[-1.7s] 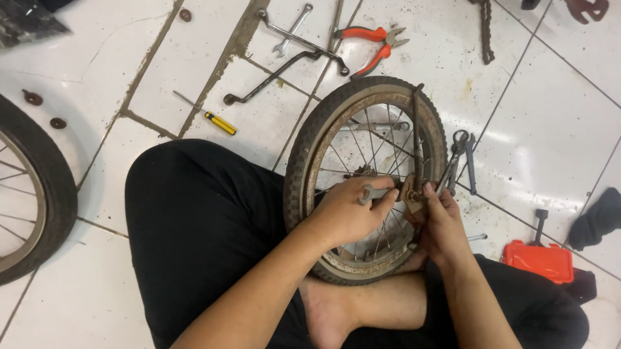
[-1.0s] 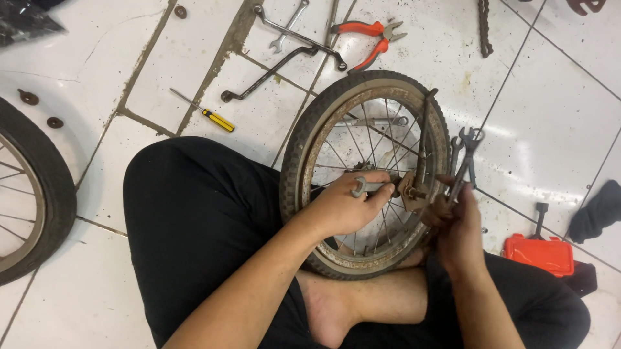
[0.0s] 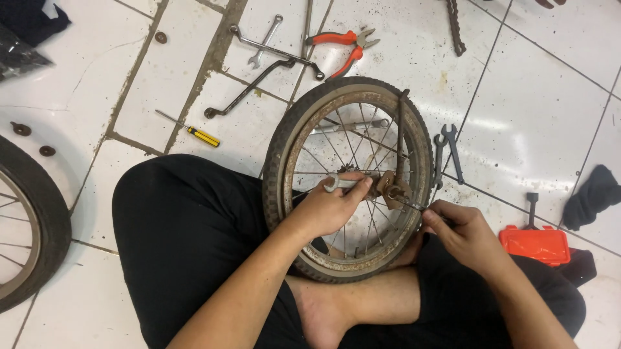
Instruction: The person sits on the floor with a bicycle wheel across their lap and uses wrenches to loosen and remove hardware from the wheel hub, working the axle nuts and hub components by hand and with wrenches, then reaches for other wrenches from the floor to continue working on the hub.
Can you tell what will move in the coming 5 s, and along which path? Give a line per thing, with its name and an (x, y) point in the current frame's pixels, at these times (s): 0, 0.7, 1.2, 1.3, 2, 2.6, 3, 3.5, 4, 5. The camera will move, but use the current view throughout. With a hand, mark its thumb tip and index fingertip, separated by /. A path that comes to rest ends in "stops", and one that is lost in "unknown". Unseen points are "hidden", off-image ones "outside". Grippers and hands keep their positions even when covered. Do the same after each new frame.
small rusty bicycle wheel with sprocket and brake plate: (348, 180) (347, 180) (348, 180) (349, 180) (346, 183) (351, 185) (349, 188) stops
long offset ring wrench: (430, 212) (433, 185) (429, 198) (429, 204) (426, 156) (396, 118) (328, 221) (416, 233) (432, 141) (374, 269)
left hand: (370, 181)/(368, 185) (371, 182)/(368, 181) (371, 183)/(367, 180) (375, 187)/(369, 185) (370, 184)/(365, 183) (378, 189)/(374, 188) (379, 201)/(376, 183) (373, 189)/(367, 184) (371, 194)/(367, 187) (371, 188)/(369, 185)
right hand: (425, 215)/(429, 232) (433, 192)/(430, 196) (427, 203)/(438, 219) (424, 208)/(427, 227) (420, 181)/(429, 148) (395, 143)/(399, 97) (353, 221)/(334, 212) (422, 259)/(407, 241) (427, 150)/(430, 143) (374, 286)/(368, 280)

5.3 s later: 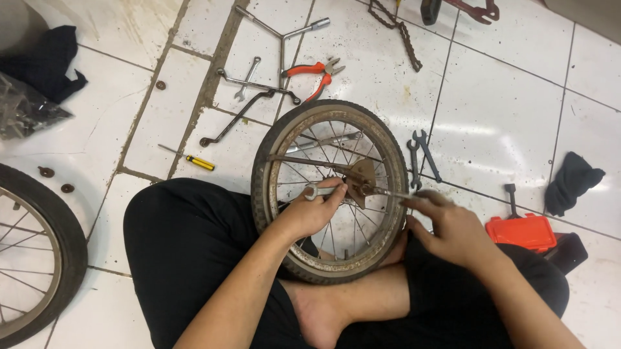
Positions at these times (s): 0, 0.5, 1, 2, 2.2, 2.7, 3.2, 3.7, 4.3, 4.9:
small rusty bicycle wheel with sprocket and brake plate: (330, 192) (330, 191) (327, 193) (333, 196) (326, 198) (323, 199) (336, 209) (319, 199) (436, 216) (374, 198)
long offset ring wrench: (404, 197) (344, 126) (368, 250) (410, 183) (384, 198) (418, 227) (472, 192) (457, 167) (456, 196) (448, 201)
silver double open-end wrench: (325, 191) (324, 192) (320, 190) (310, 183) (302, 188) (307, 200) (399, 151) (405, 158) (428, 155) (431, 159)
left hand: (340, 190)/(341, 190) (345, 185)/(342, 185) (338, 184)/(340, 184) (329, 184)/(334, 201) (332, 184)/(336, 201) (334, 197)/(345, 221) (343, 230)/(319, 204) (266, 181)/(242, 154) (456, 245)/(432, 180) (369, 233)/(345, 163)
right hand: (409, 224)/(403, 204) (347, 153)/(351, 137) (364, 257)/(364, 247) (408, 189)/(406, 183) (385, 197)/(380, 188) (390, 208)/(376, 210) (448, 169)/(437, 170) (439, 160)/(449, 161) (458, 164)/(437, 174) (454, 181)/(428, 180)

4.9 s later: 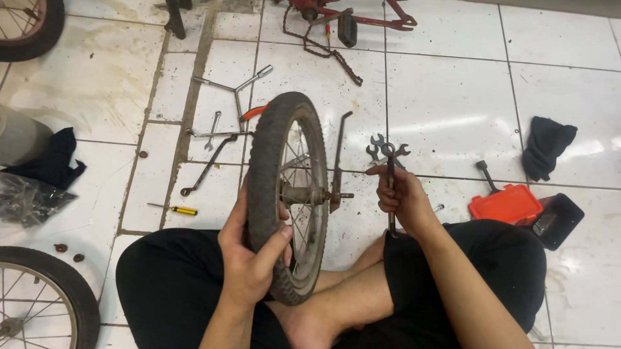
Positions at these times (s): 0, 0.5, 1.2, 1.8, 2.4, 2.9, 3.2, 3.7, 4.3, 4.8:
small rusty bicycle wheel with sprocket and brake plate: (288, 198) (302, 195) (318, 195) (317, 195) (344, 201) (356, 201) (358, 200) (309, 183) (309, 188) (301, 193)
long offset ring wrench: (391, 189) (368, 202) (371, 208) (371, 208) (369, 182) (377, 174) (378, 177) (370, 196) (360, 217) (360, 217)
silver double open-end wrench: (390, 157) (390, 157) (390, 157) (390, 157) (390, 157) (390, 157) (390, 157) (390, 157) (388, 162) (414, 118)
left hand: (290, 227)/(257, 175) (326, 244)/(282, 178) (345, 254)/(302, 186) (341, 250)/(298, 186) (373, 274)/(338, 213) (372, 296)/(349, 223) (342, 293)/(334, 219) (349, 266)/(307, 193) (349, 268)/(305, 191) (345, 273)/(297, 196)
right hand: (391, 169)/(369, 175) (350, 190)/(349, 201) (348, 200)/(351, 210) (347, 198)/(348, 204) (365, 193)/(364, 194) (371, 184)/(367, 192) (378, 186)/(375, 195) (351, 188)/(351, 188) (396, 165)/(392, 157) (418, 151)/(416, 129)

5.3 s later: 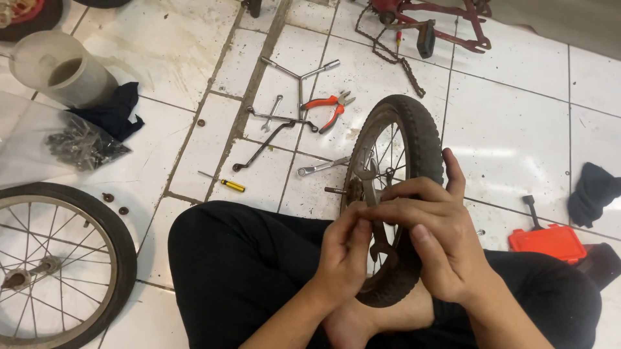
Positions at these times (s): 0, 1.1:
small rusty bicycle wheel with sprocket and brake plate: (392, 201) (374, 167)
silver double open-end wrench: (374, 213) (332, 199)
left hand: (366, 220)/(380, 221) (338, 230)/(334, 204)
right hand: (415, 225)/(365, 210) (405, 203)/(399, 189)

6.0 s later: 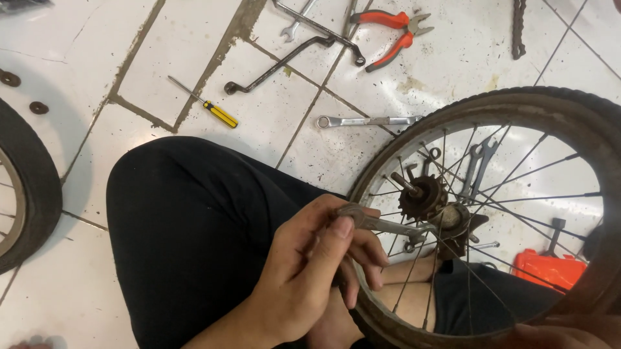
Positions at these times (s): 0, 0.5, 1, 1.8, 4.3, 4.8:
small rusty bicycle wheel with sprocket and brake plate: hidden hidden (487, 228) (520, 260) hidden hidden
silver double open-end wrench: (385, 225) (383, 219) (369, 204) (386, 211) (400, 220) (392, 212)
left hand: (347, 222)/(373, 223) (329, 204)/(367, 209) (376, 215)/(368, 203) (372, 230)/(383, 202) (409, 223)/(412, 205) (415, 207)/(399, 217)

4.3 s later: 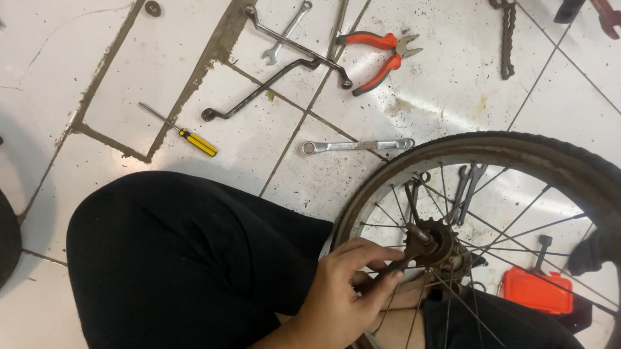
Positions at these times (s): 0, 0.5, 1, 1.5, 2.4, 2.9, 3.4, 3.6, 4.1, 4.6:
small rusty bicycle wheel with sprocket and brake plate: hidden hidden (486, 266) (486, 273) (485, 325) (433, 267) (411, 255) (406, 251) stops
long offset ring wrench: (411, 208) (411, 208) (411, 208) (411, 208) (411, 208) (411, 208) (411, 208) (410, 216) (482, 311) (464, 326)
silver double open-end wrench: (390, 269) (381, 261) (378, 252) (377, 252) (365, 233) (365, 242) (352, 233) (349, 232) (346, 240) (348, 239)
left hand: (399, 273)/(403, 252) (405, 258)/(388, 266) (399, 254)/(385, 238) (406, 256)/(395, 244) (388, 236)/(375, 226) (384, 242)/(371, 233) (371, 235)/(361, 226) (369, 234)/(359, 225) (363, 240)/(352, 233) (363, 242)/(354, 232)

